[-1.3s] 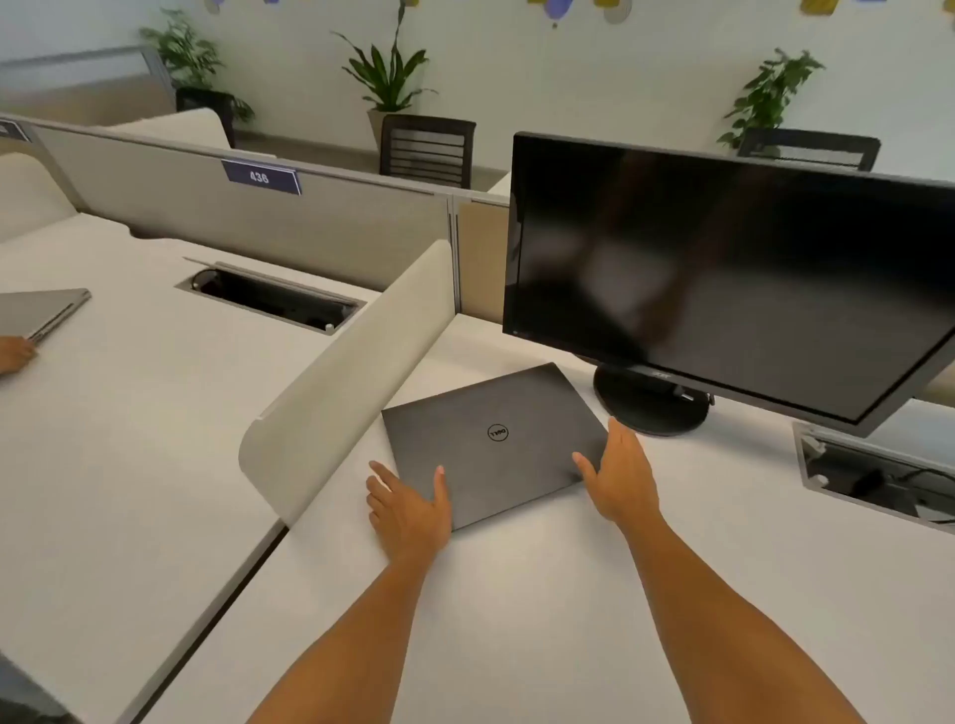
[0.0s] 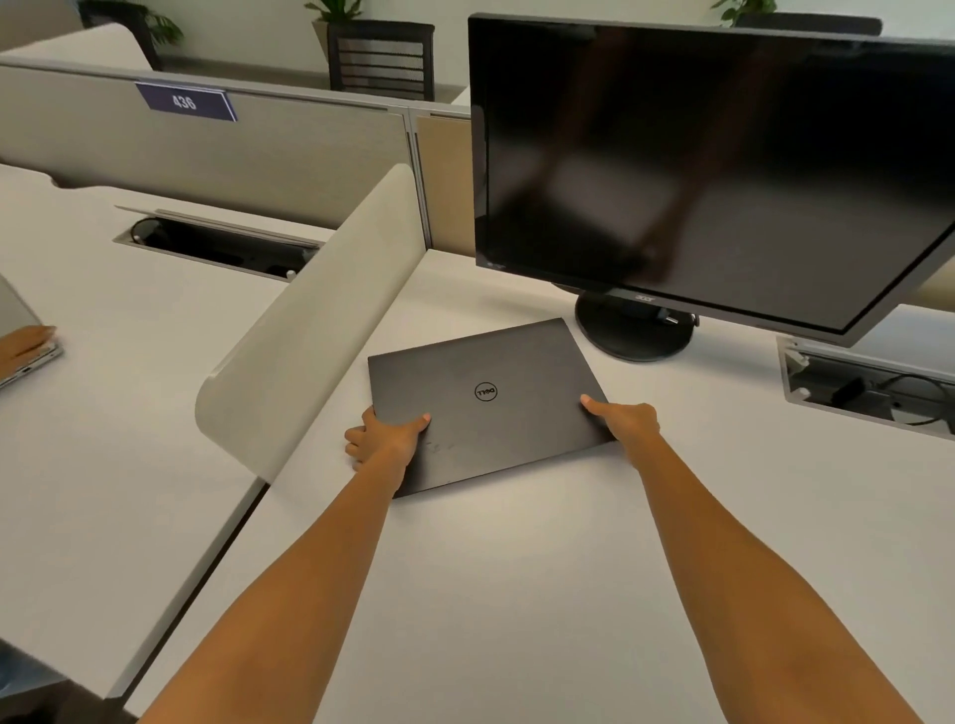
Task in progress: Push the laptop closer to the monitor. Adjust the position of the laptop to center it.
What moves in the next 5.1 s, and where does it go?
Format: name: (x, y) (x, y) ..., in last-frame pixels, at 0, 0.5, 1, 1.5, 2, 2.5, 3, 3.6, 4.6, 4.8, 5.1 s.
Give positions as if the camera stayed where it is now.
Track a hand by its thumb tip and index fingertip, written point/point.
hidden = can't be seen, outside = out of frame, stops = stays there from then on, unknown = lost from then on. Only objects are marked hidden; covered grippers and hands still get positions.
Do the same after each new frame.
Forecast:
closed dark gray Dell laptop: (488, 400) (535, 456) (594, 539) (619, 609) (625, 628) (623, 625) (621, 630) (627, 646) (630, 668) stops
left hand: (429, 416)/(375, 413) (467, 457)/(411, 445) (516, 525)/(460, 494) (531, 584)/(474, 536) (531, 594)/(477, 543) (539, 593)/(492, 508) (539, 617)/(486, 515) (541, 629)/(490, 522) (541, 647)/(490, 538) stops
right hand: (583, 399)/(619, 421) (643, 482)/(664, 501) (723, 619)/(734, 617) outside/(774, 707) outside (736, 657)/(784, 600) (729, 684)/(794, 620) (739, 700)/(806, 639) outside/(812, 664) stops

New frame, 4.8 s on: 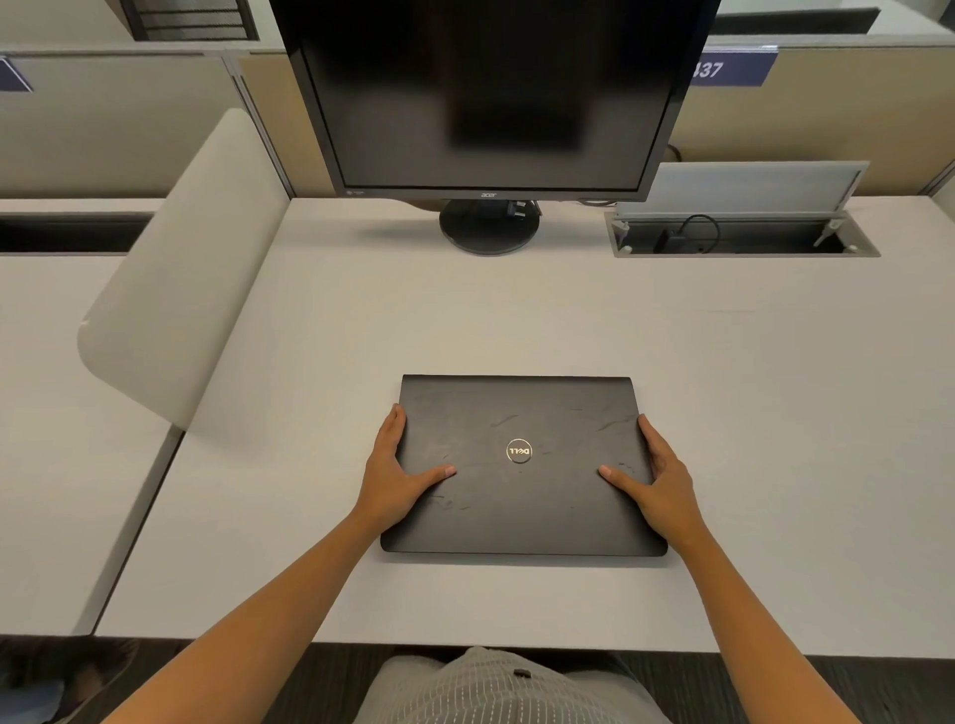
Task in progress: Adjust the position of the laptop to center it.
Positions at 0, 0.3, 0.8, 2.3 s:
left hand: (452, 467)/(398, 409) (452, 469)/(396, 411) (451, 471)/(397, 410) (438, 438)/(411, 397)
right hand: (603, 470)/(641, 417) (604, 469)/(639, 417) (603, 473)/(641, 421) (607, 443)/(644, 406)

